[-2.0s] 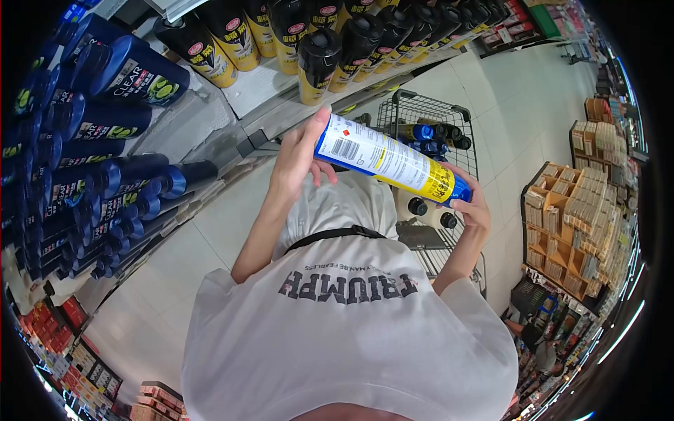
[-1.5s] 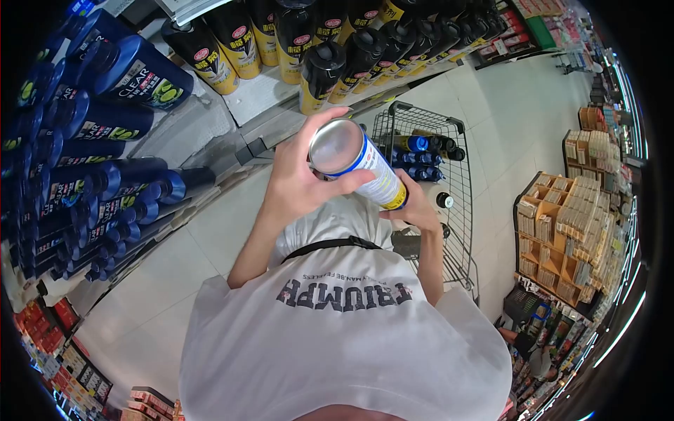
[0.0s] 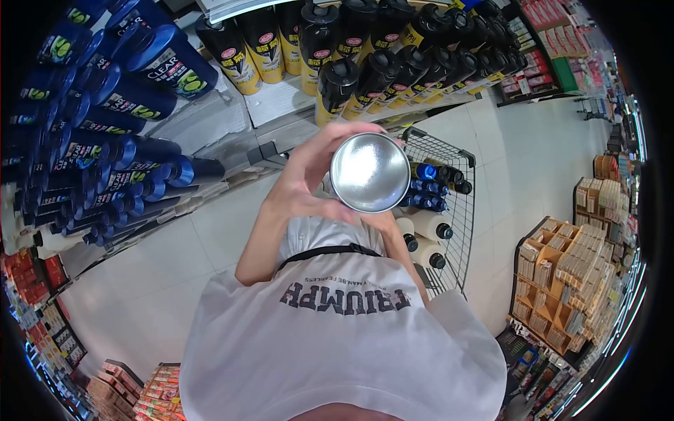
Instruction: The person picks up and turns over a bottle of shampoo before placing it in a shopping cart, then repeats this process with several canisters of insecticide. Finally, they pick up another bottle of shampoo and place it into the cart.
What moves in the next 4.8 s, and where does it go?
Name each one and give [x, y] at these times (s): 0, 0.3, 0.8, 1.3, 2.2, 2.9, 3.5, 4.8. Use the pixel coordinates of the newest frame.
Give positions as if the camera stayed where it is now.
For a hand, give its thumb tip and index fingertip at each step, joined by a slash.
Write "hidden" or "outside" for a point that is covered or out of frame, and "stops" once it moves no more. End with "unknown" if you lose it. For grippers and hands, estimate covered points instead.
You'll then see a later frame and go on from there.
blue and yellow insecticide spray can: [370, 174] [393, 169] [464, 165] [425, 152] [414, 169] stops
blue and yellow insecticide spray can: hidden hidden hidden hidden outside outside hidden [426, 166]
left hand: [352, 227]/[368, 130] [397, 205]/[409, 138] [424, 170]/[423, 167] [406, 186]/[404, 183] [423, 182]/[419, 178] [492, 167]/[498, 145] unknown
right hand: [331, 204]/[339, 166] [383, 211]/[391, 179] [483, 195]/[488, 171] [422, 154]/[424, 147] [502, 106]/[497, 90] unknown

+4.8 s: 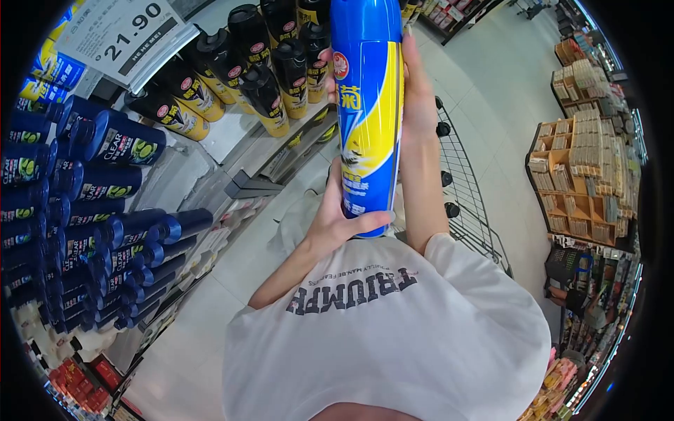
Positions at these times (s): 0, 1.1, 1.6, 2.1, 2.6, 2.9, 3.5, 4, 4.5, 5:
blue and yellow insecticide spray can: [368, 116] [374, 114] [376, 111] [375, 113] [376, 151] [383, 159] [365, 165] [344, 170] [338, 178] [347, 185]
left hand: [387, 209]/[373, 165] [348, 198]/[356, 144] [378, 224]/[339, 129] [373, 221]/[339, 128] [249, 207]/[310, 149] [254, 174]/[304, 157] [247, 163]/[293, 159] [324, 207]/[284, 133] [334, 197]/[262, 137] [359, 189]/[289, 132]
right hand: [413, 33]/[339, 33] [432, 44]/[391, 21] [432, 34]/[404, 30] [424, 35]/[401, 29] [473, 104]/[440, 94] [485, 166]/[441, 132] [455, 173]/[408, 169] [363, 202]/[347, 166] [308, 201]/[281, 157] [316, 197]/[297, 159]

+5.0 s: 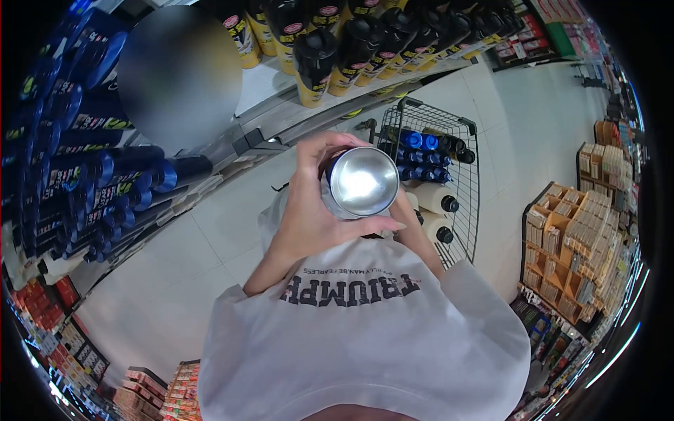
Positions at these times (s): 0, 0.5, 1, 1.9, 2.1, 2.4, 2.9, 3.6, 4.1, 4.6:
blue and yellow insecticide spray can: [362, 183] [441, 196] [457, 122] [405, 127] [416, 126] [349, 158] stops
wire shopping cart: [432, 181] [432, 181] [432, 181] [432, 181] [432, 181] [430, 207] [409, 216] [383, 223] [368, 224] [365, 226]
left hand: [397, 227]/[346, 137] [424, 182]/[414, 157] [410, 166]/[402, 155] [396, 169]/[396, 159] [394, 175]/[396, 164] [394, 179]/[394, 170] [397, 176]/[394, 168] [378, 112]/[359, 117] [355, 121]/[347, 133] [361, 123]/[351, 136]
right hand: [336, 197]/[327, 147] [464, 233]/[473, 204] [477, 134]/[480, 115] [410, 118]/[422, 120] [433, 119]/[437, 117] [398, 194]/[402, 193] [363, 246]/[367, 241] [351, 282]/[352, 272] [349, 287]/[351, 279] [349, 286]/[350, 279]

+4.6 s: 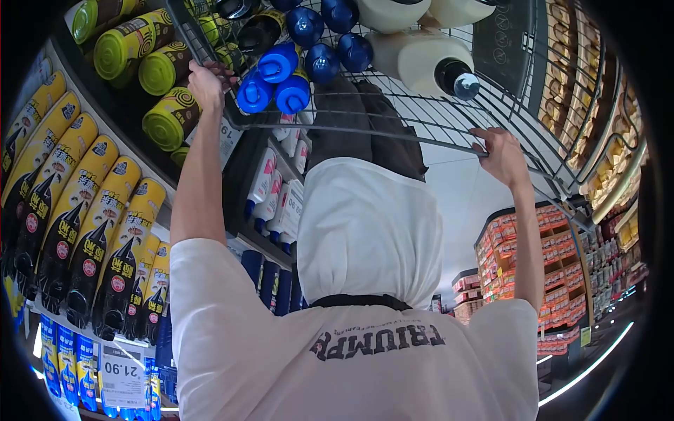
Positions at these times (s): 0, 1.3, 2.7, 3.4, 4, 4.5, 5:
wire shopping cart: [390, 58] [374, 49] [371, 48] [378, 43] [384, 37] [392, 49] [385, 47]
left hand: [192, 65]/[222, 65] [177, 61]/[201, 60] [177, 56]/[203, 57] [180, 50]/[205, 52] stops
right hand: [482, 146]/[474, 132] [460, 139]/[458, 127] [465, 138]/[464, 131] [473, 136]/[470, 129] [480, 141]/[472, 128] stops

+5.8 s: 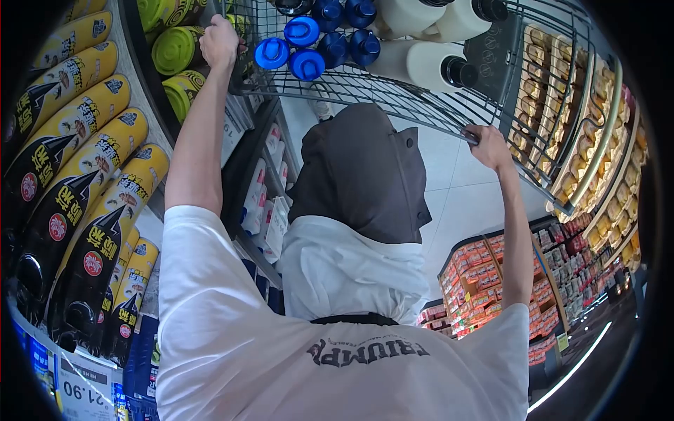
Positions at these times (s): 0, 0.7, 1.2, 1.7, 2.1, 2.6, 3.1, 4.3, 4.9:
blue and yellow insecticide spray can: [272, 54] [272, 54] [272, 54] [270, 49] [250, 45] [121, 348] hidden hidden hidden
wire shopping cart: [405, 53] [400, 51] [408, 38] [426, 3] [418, 13] stops
left hand: [215, 21]/[239, 37] [216, 20]/[233, 33] [230, 59]/[217, 49] [273, 75]/[273, 30] [260, 58]/[225, 38] unknown
right hand: [476, 142]/[466, 132] [479, 138]/[468, 128] [476, 142]/[467, 132] [475, 140]/[467, 132] [456, 138]/[461, 108] [188, 301]/[36, 237] unknown

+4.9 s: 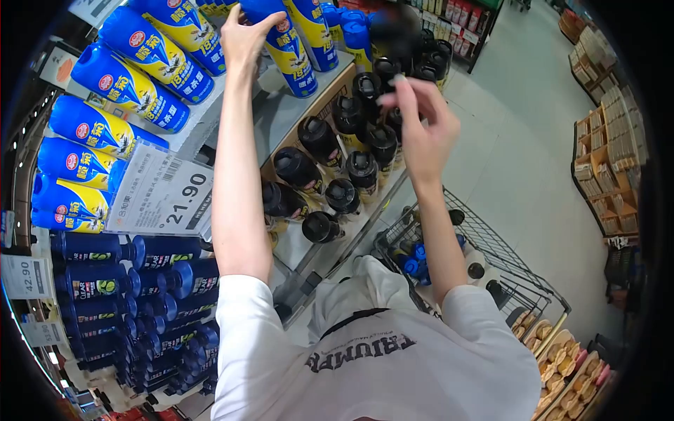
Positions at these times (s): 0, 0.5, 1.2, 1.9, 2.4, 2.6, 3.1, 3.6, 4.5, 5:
blue and yellow insecticide spray can: [411, 265] [411, 265] [407, 261] [449, 282] [299, 157] [239, 81] [244, 66] [252, 67] [272, 103] hidden
blue and yellow insecticide spray can: [282, 44] [287, 48] hidden hidden hidden hidden [266, 30] [266, 30] hidden hidden
left hand: [283, 15]/[260, 6] [290, 27]/[265, 15] [475, 232]/[487, 204] [431, 295]/[441, 257] [328, 198]/[252, 74] [240, 63]/[207, 27] [254, 60]/[229, 54] [265, 65]/[242, 60] [266, 66]/[238, 68] [362, 179]/[352, 163]
right hand: [390, 78]/[388, 76] [416, 274]/[416, 276] [396, 262]/[415, 267] [447, 302]/[468, 267] [319, 227]/[352, 77] [221, 82]/outside [249, 84]/[251, 37] [256, 89]/[266, 53] [436, 173]/[427, 180] [412, 263]/[433, 258]

